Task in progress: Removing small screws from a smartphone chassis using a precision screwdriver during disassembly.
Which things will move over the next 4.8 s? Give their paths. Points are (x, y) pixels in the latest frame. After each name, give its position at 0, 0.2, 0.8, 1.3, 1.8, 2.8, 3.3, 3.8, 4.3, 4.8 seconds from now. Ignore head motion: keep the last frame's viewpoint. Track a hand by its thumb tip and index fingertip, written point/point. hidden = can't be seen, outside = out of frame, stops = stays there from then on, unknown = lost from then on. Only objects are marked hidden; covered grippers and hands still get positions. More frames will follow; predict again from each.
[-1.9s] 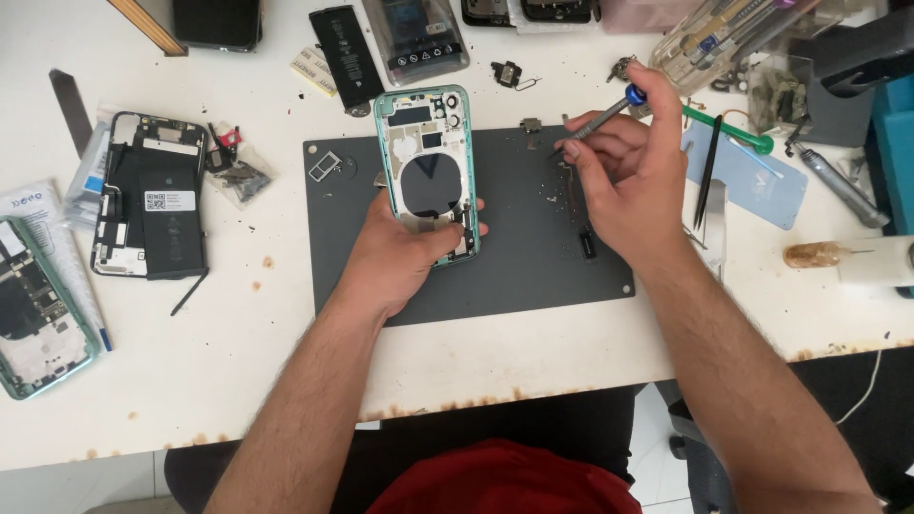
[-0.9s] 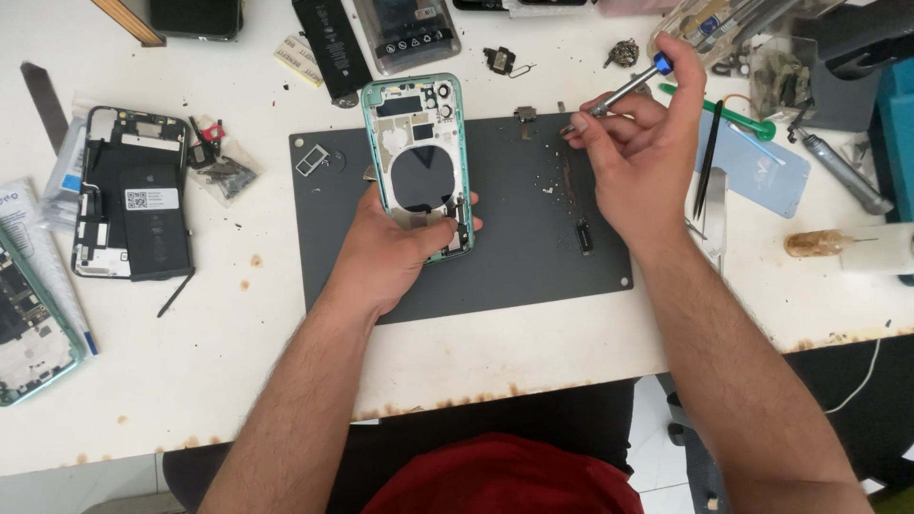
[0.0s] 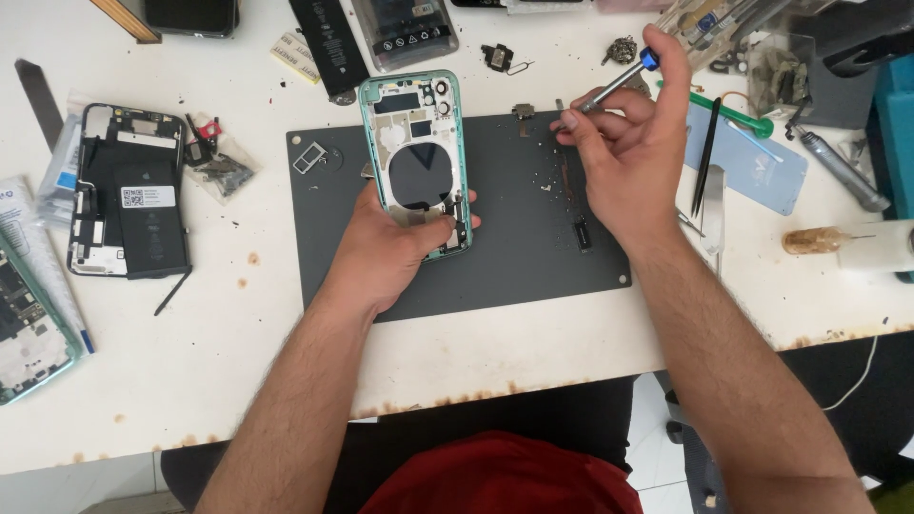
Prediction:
blue-capped precision screwdriver: (608, 90) (599, 91) (591, 92) (578, 98) (597, 88) (651, 78) (675, 89) (668, 150) (668, 188) (667, 190)
left hand: (453, 220)/(445, 178) (454, 219)/(443, 176) (453, 219)/(439, 177) (455, 219)/(448, 180) (454, 220)/(443, 178) (453, 218)/(435, 177) (454, 220)/(440, 173) (454, 220)/(448, 176) (474, 225)/(451, 179) (475, 219)/(451, 177)
right hand: (572, 114)/(649, 39) (567, 112)/(628, 37) (566, 111)/(578, 95) (555, 121)/(563, 105) (577, 109)/(579, 94) (625, 96)/(630, 83) (640, 107)/(647, 90) (636, 164)/(644, 144) (636, 201)/(648, 174) (633, 201)/(643, 178)

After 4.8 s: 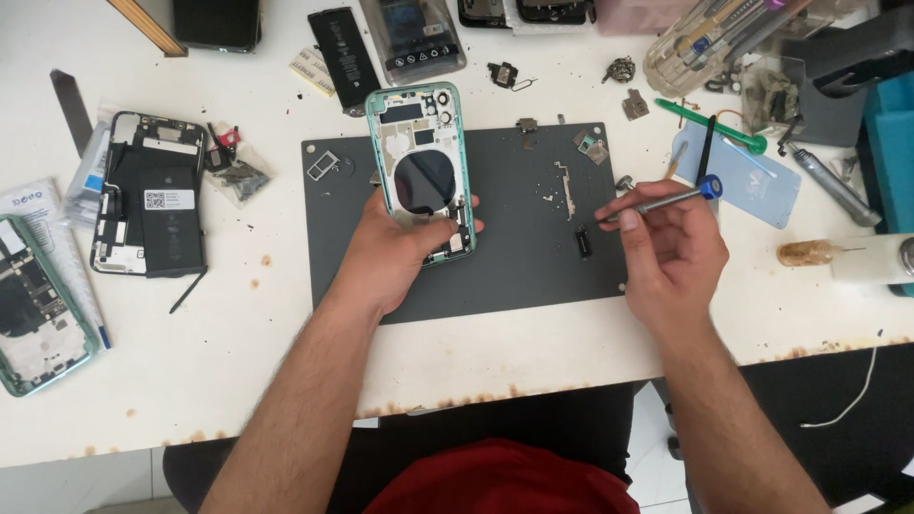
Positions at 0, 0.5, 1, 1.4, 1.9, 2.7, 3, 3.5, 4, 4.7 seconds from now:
mint green phone chassis: (420, 174) (422, 170) (425, 176) (426, 176) (426, 177) (430, 174) (434, 176) (436, 178) (419, 141) (406, 132)
blue-capped precision screwdriver: (661, 201) (615, 211) (490, 249) (493, 250) (495, 255) (496, 244) (498, 240) (500, 243) (592, 228) (630, 261)
left hand: (479, 226)/(456, 186) (479, 227)/(458, 184) (434, 220)/(446, 175) (433, 217)/(448, 171) (444, 229)/(444, 179) (470, 237)/(456, 186) (459, 234)/(446, 191) (460, 238)/(446, 193) (374, 182)/(438, 136) (279, 143)/(500, 145)
right hand: (629, 212)/(638, 190) (607, 227)/(589, 220) (478, 272)/(461, 231) (476, 269)/(461, 231) (476, 268)/(462, 237) (487, 252)/(471, 232) (487, 242)/(470, 233) (482, 241)/(467, 233) (524, 233)/(522, 192) (532, 276)/(545, 222)

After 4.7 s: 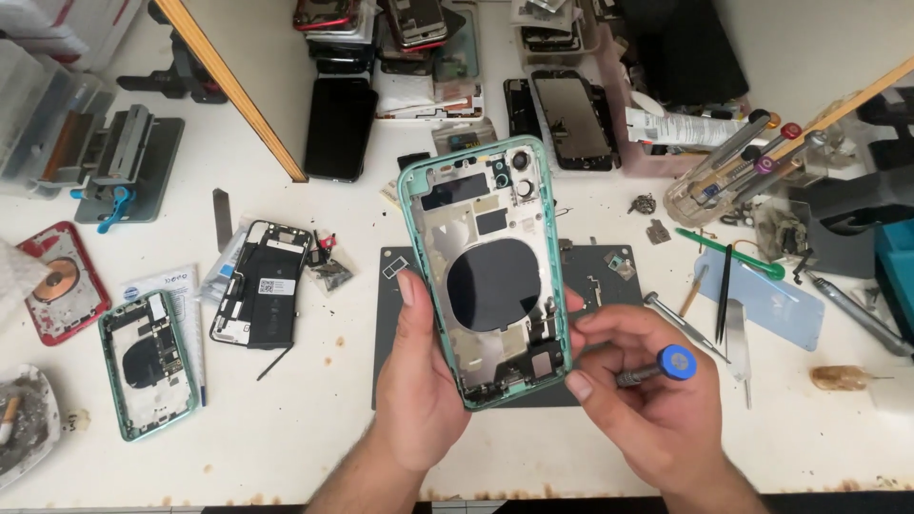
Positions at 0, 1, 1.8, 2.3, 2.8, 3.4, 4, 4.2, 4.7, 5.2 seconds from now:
mint green phone chassis: (487, 271) (505, 284) (519, 282) (516, 280) (514, 288) (506, 287) stops
blue-capped precision screwdriver: (651, 371) (655, 414) (598, 410) (597, 401) (599, 410) (590, 414) (586, 409) (590, 408) (596, 407) (598, 406)
left hand: (408, 275)/(549, 281) (411, 277)/(526, 263) (444, 275)/(563, 296) (450, 294)/(484, 252) (537, 360)/(552, 349) (536, 363)/(550, 327) (533, 363)/(566, 320) stops
right hand: (570, 377)/(581, 333) (573, 412)/(592, 368) (550, 383)/(560, 362) (550, 386)/(558, 359) (553, 400)/(562, 362) (560, 400)/(561, 367) (544, 402)/(559, 366) (529, 408)/(555, 366) stops

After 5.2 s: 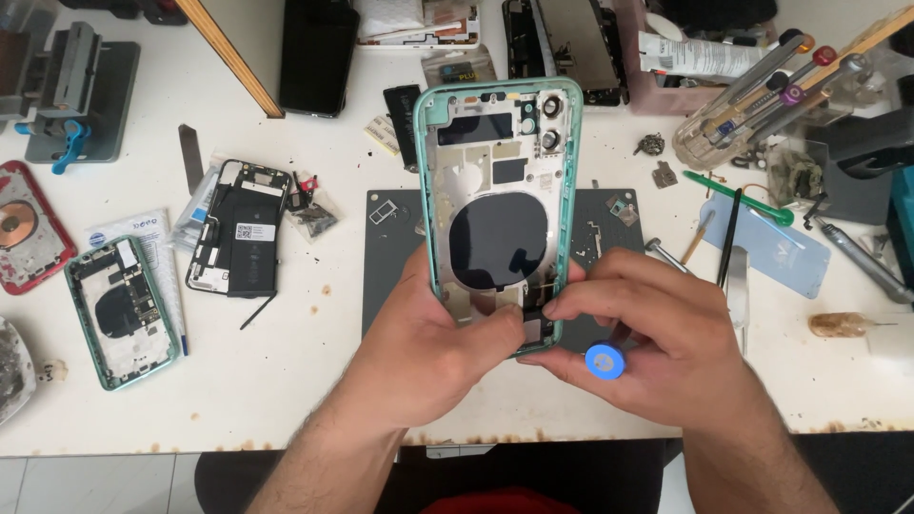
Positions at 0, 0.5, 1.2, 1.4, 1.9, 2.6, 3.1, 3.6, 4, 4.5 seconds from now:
mint green phone chassis: (497, 221) (448, 196) (438, 210) (440, 211) (448, 215) (456, 219) stops
blue-capped precision screwdriver: (614, 348) (630, 257) (688, 229) (679, 230) stops
silver precision screwdriver: (673, 261) (673, 261) (673, 261) (678, 262) (671, 249) (550, 272) (533, 279) (520, 295) stops
left hand: (530, 312)/(563, 268) (501, 259)/(498, 204) (469, 253)/(486, 225) (473, 256)/(491, 231) (485, 257)/(502, 235) (484, 263)/(508, 239) (482, 260)/(504, 238) (479, 264)/(488, 232) stops
right hand: (531, 358)/(557, 308) (640, 271)/(607, 244) (697, 243)/(682, 232) (686, 272)/(672, 256) (687, 259)/(673, 266) (531, 295)/(591, 228) (520, 299)/(561, 251) (506, 302)/(528, 264) (511, 301)/(526, 268) (515, 301)/(524, 261)

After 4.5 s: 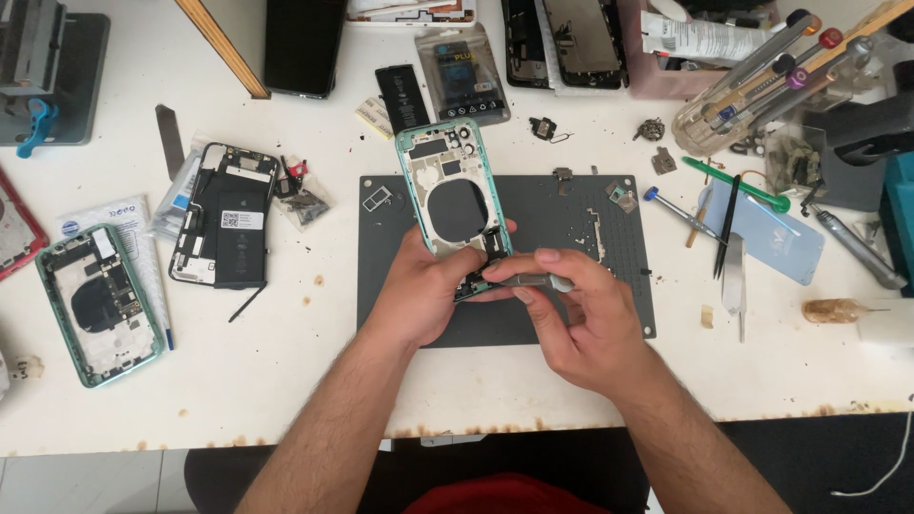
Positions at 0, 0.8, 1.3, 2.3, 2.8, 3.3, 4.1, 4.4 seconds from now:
mint green phone chassis: (454, 206) (451, 205) (466, 211) (467, 216) (471, 215) stops
silver precision screwdriver: (534, 281) (647, 241) (584, 268) (581, 274) (587, 266) (558, 303) (552, 309) (550, 314)
left hand: (482, 253)/(488, 219) (499, 261)/(514, 236) (517, 270)/(536, 243) (520, 277)/(536, 251) (530, 281)/(541, 253) (505, 277)/(531, 248) (513, 290)/(539, 252) (511, 285)/(535, 250)
right hand: (520, 290)/(531, 249) (613, 264)/(643, 205) (536, 309)/(546, 267) (543, 314)/(543, 280) (549, 296)/(547, 268) (528, 310)/(525, 285) (523, 311)/(530, 287) (518, 317)/(531, 290)

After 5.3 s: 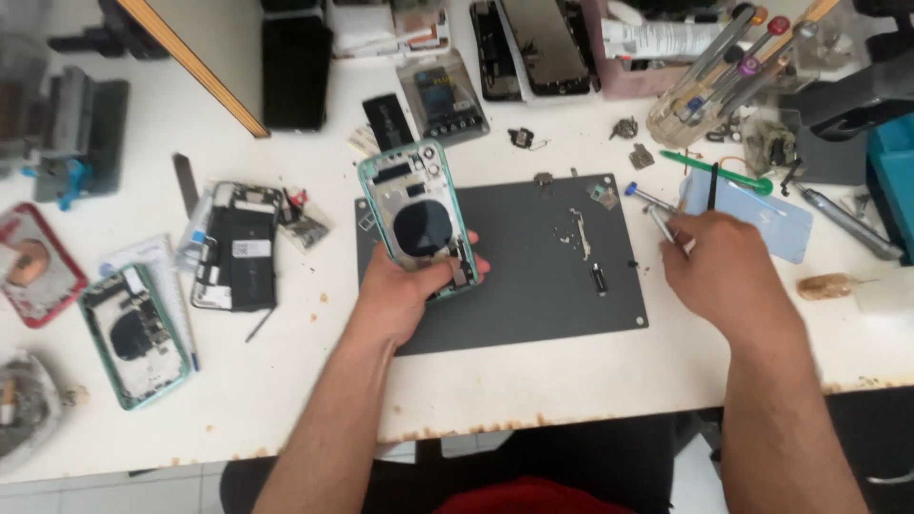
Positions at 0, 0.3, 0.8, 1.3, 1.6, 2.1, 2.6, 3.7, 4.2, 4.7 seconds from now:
mint green phone chassis: (418, 221) (423, 223) (432, 224) (436, 225) (436, 226) (438, 224) stops
blue-capped precision screwdriver: (658, 203) (658, 203) (660, 205) (696, 189) (666, 198) (659, 197) (649, 195) (647, 207) (639, 208) (650, 207)
right hand: (672, 245)/(669, 244) (669, 246)/(667, 245) (678, 222)/(673, 212) (657, 214)/(668, 191) (624, 219)/(648, 180) (622, 225)/(704, 155) (616, 222)/(678, 161) (614, 235)/(671, 173) (609, 235)/(663, 173) (617, 232)/(681, 173)

